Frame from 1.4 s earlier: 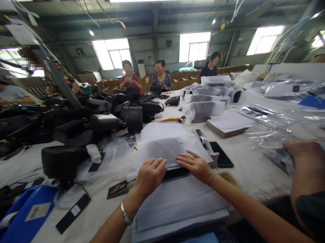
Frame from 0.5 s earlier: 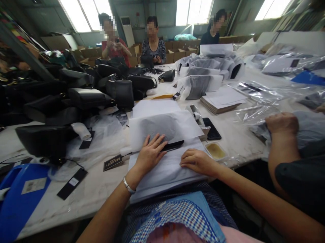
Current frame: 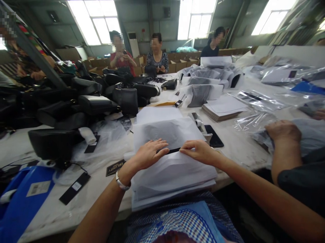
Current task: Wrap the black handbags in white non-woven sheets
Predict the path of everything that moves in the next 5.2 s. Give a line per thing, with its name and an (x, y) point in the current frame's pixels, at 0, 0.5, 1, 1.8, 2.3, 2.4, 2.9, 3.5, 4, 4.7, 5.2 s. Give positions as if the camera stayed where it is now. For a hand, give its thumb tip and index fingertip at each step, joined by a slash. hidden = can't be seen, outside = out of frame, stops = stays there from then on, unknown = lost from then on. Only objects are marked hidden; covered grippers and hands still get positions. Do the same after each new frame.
left hand: (169, 152)/(170, 146) (164, 168)/(170, 158) (160, 160)/(165, 158) (156, 147)/(160, 145) (159, 137)/(157, 139) (157, 135)/(156, 136) (167, 146)/(172, 139) stops
right hand: (181, 151)/(181, 154) (182, 154)/(181, 156) (187, 155)/(179, 152) (184, 138)/(180, 136) (179, 134)/(180, 135) (179, 131)/(181, 133) (188, 127)/(187, 124) (205, 129)/(203, 131) (213, 138)/(212, 137) (217, 140)/(215, 142) (207, 135)/(200, 135)

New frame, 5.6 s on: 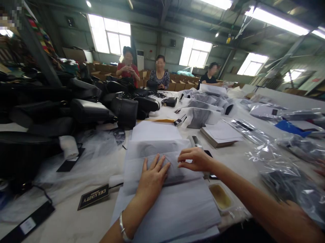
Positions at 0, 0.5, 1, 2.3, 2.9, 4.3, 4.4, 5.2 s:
black handbag with gold-lettered tag: (160, 161) (160, 161) (160, 161) (160, 161) (157, 163) (160, 163) (160, 163) (163, 140)
white non-woven sheet: (161, 161) (160, 162) (161, 160) (161, 162) (155, 164) (161, 163) (162, 163) (166, 138)
left hand: (166, 173)/(170, 164) (166, 172)/(171, 163) (165, 172)/(171, 163) (164, 171)/(170, 161) (148, 162)/(152, 151) (164, 159)/(165, 147) (169, 162)/(169, 148) (149, 149)/(144, 130)
right hand: (179, 166)/(178, 164) (173, 157)/(175, 149) (205, 150)/(206, 150) (224, 174)/(215, 169) (168, 173)/(164, 173) (175, 167)/(177, 173) (177, 174)/(180, 185) (180, 155)/(178, 156)

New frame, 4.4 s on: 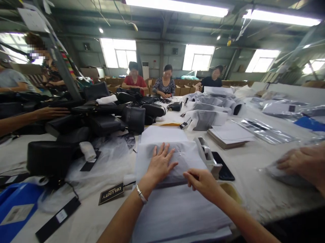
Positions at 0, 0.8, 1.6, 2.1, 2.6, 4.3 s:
black handbag with gold-lettered tag: (168, 163) (170, 142) (167, 133) (178, 119) (205, 117) (191, 109)
white non-woven sheet: (169, 163) (218, 128) (198, 102) (229, 75) (225, 96) (198, 98)
left hand: (176, 162)/(175, 149) (157, 150)/(152, 133) (157, 136)/(152, 127) (167, 127)/(162, 119) (196, 119)/(194, 115) (181, 111)/(178, 111)
right hand: (184, 172)/(188, 184) (185, 154)/(183, 155) (181, 137)/(185, 129) (190, 129)/(187, 120) (213, 128)/(210, 122) (214, 106)/(213, 106)

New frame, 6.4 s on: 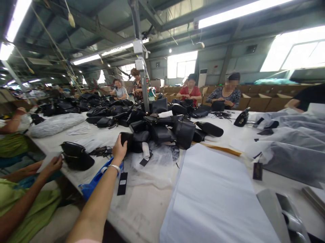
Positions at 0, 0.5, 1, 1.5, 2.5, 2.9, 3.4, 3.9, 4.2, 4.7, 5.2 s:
black leather handbag: (126, 141) (123, 139) (124, 137) (201, 223) (219, 196) stops
white non-woven sheet: (216, 199) (216, 199) (216, 199) (216, 199) (216, 199) (216, 199) (202, 223) (205, 219) (206, 219) (208, 221) (211, 223)
left hand: (127, 141)/(120, 134) (125, 142)/(116, 136) (106, 140)/(110, 140) (168, 194)/(183, 202) (179, 200)/(184, 189) (192, 220)/(194, 212) outside/(195, 242) (196, 236)/(195, 227) outside outside (191, 241)/(215, 241)

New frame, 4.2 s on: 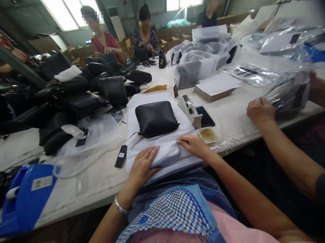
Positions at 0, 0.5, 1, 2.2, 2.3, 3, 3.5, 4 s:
black leather handbag: (156, 119) (156, 119) (156, 119) (156, 119) (156, 119) (155, 128) (152, 129) (155, 130)
white non-woven sheet: (160, 140) (161, 140) (162, 139) (164, 149) stops
left hand: (160, 167)/(160, 148) (152, 160)/(164, 149) (148, 155)/(160, 142) (150, 176)/(157, 169) (143, 156)/(144, 144) (146, 136)/(138, 126) (146, 139)/(138, 126) (145, 139)/(137, 128)
right hand: (178, 141)/(176, 143) (181, 163)/(172, 145) (186, 148)/(172, 140) (195, 163)/(189, 153) (191, 146)/(189, 134) (176, 130)/(175, 121) (199, 141)/(205, 135) (170, 91)/(173, 92)

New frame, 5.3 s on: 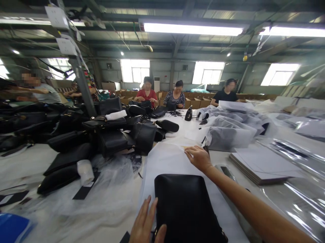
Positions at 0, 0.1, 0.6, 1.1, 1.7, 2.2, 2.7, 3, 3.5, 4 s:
white non-woven sheet: (175, 169) (176, 168) (184, 170) (182, 190) (186, 198) outside outside outside outside (188, 211)
left hand: (157, 221)/(155, 199) (158, 205)/(155, 183) (174, 168)/(180, 158) (160, 206)/(177, 194) (198, 231)/(198, 203) outside/(198, 223) outside/(197, 222) outside/(196, 222) (198, 240)/(193, 209) outside/(192, 208)
right hand: (186, 152)/(185, 153) (189, 155)/(186, 155) (205, 191)/(198, 182) (213, 206)/(197, 199) (214, 223)/(198, 212) outside outside outside outside (198, 207)/(198, 210)

